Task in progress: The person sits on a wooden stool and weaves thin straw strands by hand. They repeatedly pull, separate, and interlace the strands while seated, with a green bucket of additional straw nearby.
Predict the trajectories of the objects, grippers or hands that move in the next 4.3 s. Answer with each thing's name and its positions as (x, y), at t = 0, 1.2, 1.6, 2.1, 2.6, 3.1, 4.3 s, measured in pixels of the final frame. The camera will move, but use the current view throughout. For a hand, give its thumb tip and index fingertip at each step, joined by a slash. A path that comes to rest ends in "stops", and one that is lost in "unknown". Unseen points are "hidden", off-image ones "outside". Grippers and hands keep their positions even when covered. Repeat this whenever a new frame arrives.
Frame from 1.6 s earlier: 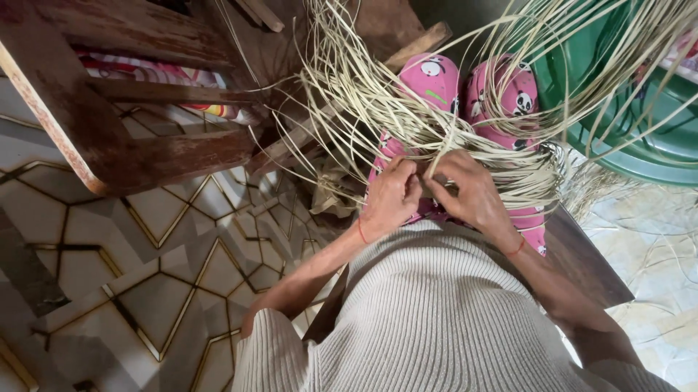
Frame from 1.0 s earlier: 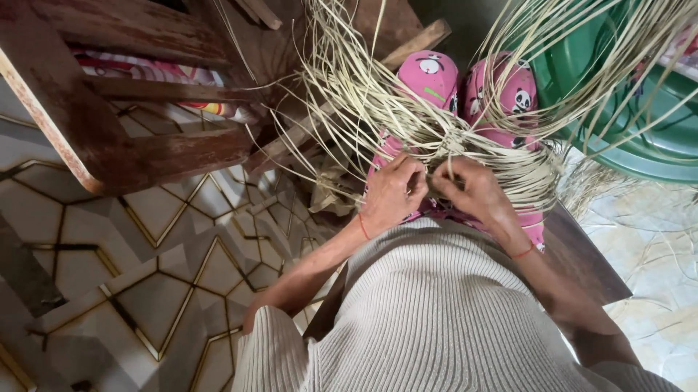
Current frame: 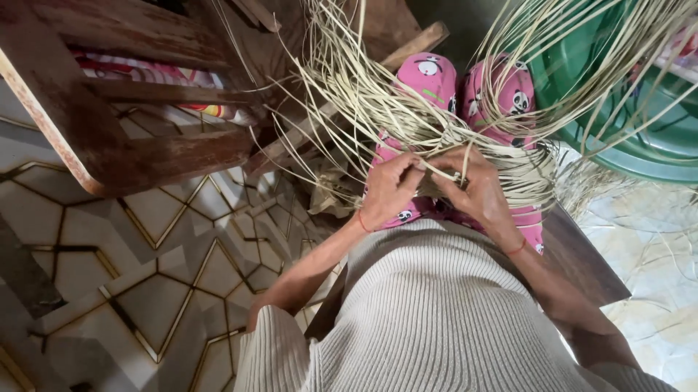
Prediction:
left hand: (421, 174)/(424, 171) (424, 165)/(425, 168) (422, 168)/(417, 175) (426, 148)/(420, 152) (418, 171)/(420, 179) (417, 172)/(419, 168) (429, 174)/(427, 176)
right hand: (432, 174)/(434, 164) (532, 177)/(518, 151) (690, 164)/(664, 141) (440, 180)/(440, 182) (602, 121)/outside (443, 197)/(440, 191) (443, 185)/(439, 178)

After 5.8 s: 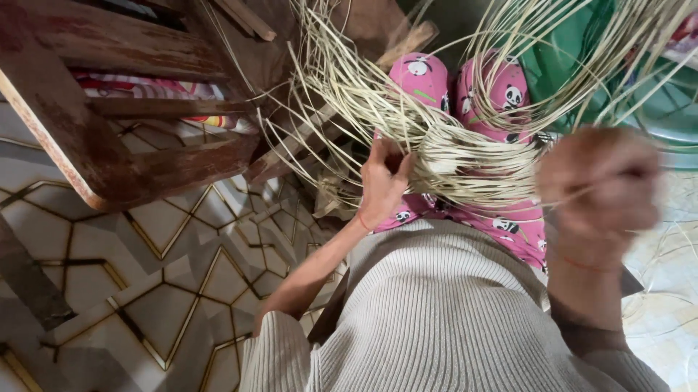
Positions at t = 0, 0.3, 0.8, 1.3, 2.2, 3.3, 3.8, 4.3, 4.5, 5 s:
left hand: (412, 156)/(403, 156) (440, 194)/(441, 201) (451, 202)/(450, 201) (407, 181)/(408, 179) (413, 181)/(410, 173) (421, 178)/(415, 177) (414, 175)/(414, 177) (419, 172)/(412, 178) (427, 173)/(417, 179) (424, 177)/(416, 176)
right hand: (592, 185)/(585, 186) (488, 161)/(455, 161) (430, 216)/(413, 180) (431, 195)/(431, 190) (431, 155)/(430, 156) (425, 162)/(424, 169) (420, 177)/(434, 170) (439, 182)/(441, 176) (436, 173)/(436, 174) (438, 176)/(446, 176)

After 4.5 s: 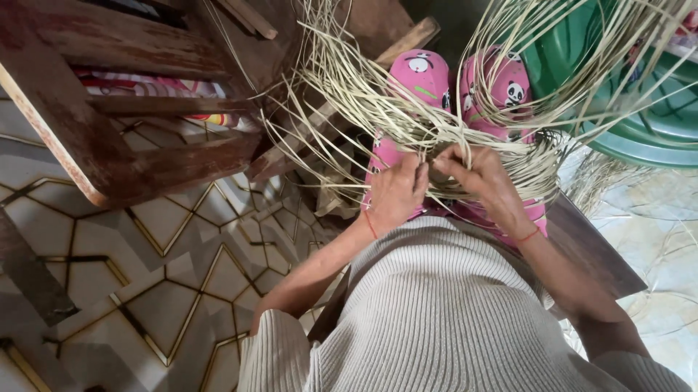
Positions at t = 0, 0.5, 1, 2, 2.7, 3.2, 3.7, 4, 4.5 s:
left hand: (427, 169)/(417, 175) (425, 174)/(417, 172) (425, 177)/(426, 170) (424, 159)/(417, 166) (407, 160)/(406, 163) (419, 156)/(406, 173) (423, 161)/(419, 158) (428, 156)/(421, 160) (415, 155)/(416, 154)
right hand: (436, 169)/(437, 170) (439, 172)/(447, 172) (445, 168)/(449, 163) (579, 116)/(591, 101) (402, 189)/(407, 187) (697, 162)/(660, 169) (438, 149)/(439, 126) (450, 116)/(446, 97) (418, 154)/(419, 144)

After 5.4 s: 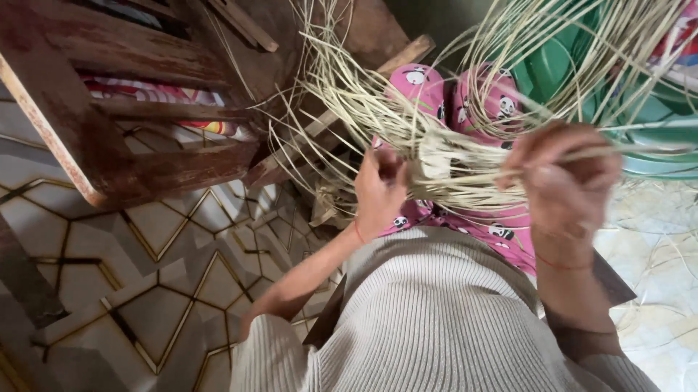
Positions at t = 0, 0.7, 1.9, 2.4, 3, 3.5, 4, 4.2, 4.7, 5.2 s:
straw weaving with long loose strands: (434, 161) (430, 157) (419, 156) (418, 156) (429, 158) (431, 154) (432, 157) (431, 151) stops
left hand: (408, 175)/(402, 165) (419, 186)/(412, 188) (394, 178)/(393, 179) (393, 178)/(394, 173) (400, 183)/(409, 182) (410, 179)/(413, 178) (411, 178)/(407, 174) (409, 178)/(405, 170) (410, 167)/(411, 165) (415, 168)/(413, 171)
right hand: (529, 170)/(539, 170) (426, 168)/(424, 152) (406, 174)/(403, 166) (405, 179)/(405, 177) (418, 183)/(417, 181) (421, 181)/(423, 178) (443, 144)/(433, 141) (421, 160)/(424, 146) (423, 181)/(430, 189) (424, 172)/(425, 174)

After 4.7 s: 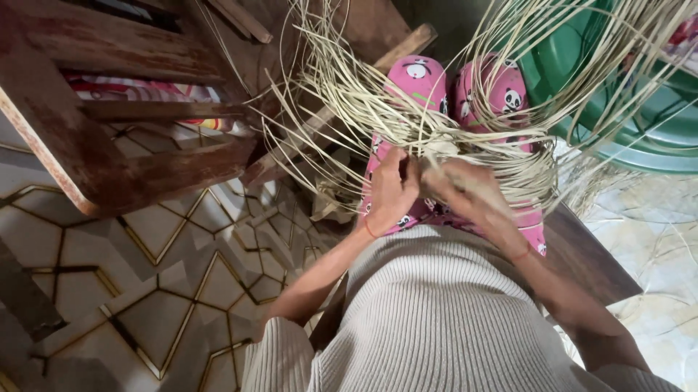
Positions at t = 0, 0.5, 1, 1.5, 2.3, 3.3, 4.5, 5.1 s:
straw weaving with long loose strands: (438, 150) (438, 149) (439, 151) (441, 150) (442, 147) (450, 139) (457, 144) (450, 138)
left hand: (413, 165)/(413, 164) (418, 167)/(416, 170) (419, 171)/(418, 172) (418, 178)/(419, 176) (417, 171)/(414, 168) (445, 161)/(434, 163) (435, 147)/(431, 153) (434, 145)/(429, 142)
right hand: (426, 182)/(434, 190) (427, 173)/(429, 175) (428, 175)/(433, 177) (436, 169)/(437, 166) (440, 137)/(438, 124) (455, 141)/(451, 146) (500, 231)/(485, 213) (444, 176)/(441, 164)

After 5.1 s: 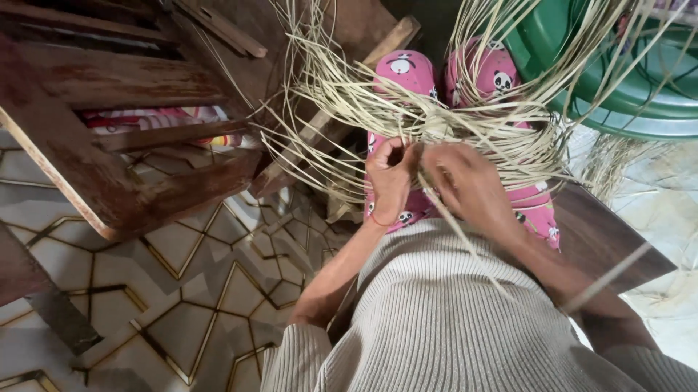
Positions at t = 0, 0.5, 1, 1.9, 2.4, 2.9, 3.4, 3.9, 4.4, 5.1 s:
straw weaving with long loose strands: (434, 133) (426, 130) (427, 129) (432, 138) (432, 148) (422, 146) (422, 145) (429, 143) stops
left hand: (420, 141)/(415, 139) (407, 152)/(409, 147) (409, 151)/(410, 147) (404, 140)/(406, 154) (418, 169)/(413, 174) (397, 168)/(398, 166) (402, 166)/(403, 164) (405, 168)/(411, 169) (409, 161)/(406, 160) (408, 158)/(416, 154)
right hand: (432, 171)/(426, 160) (421, 141)/(416, 129) (414, 152)/(413, 140) (655, 163)/(646, 173) (530, 164)/(521, 152) (417, 164)/(408, 153) (417, 176)/(414, 173) (423, 169)/(424, 170) (417, 133)/(416, 135) (417, 163)/(417, 159)

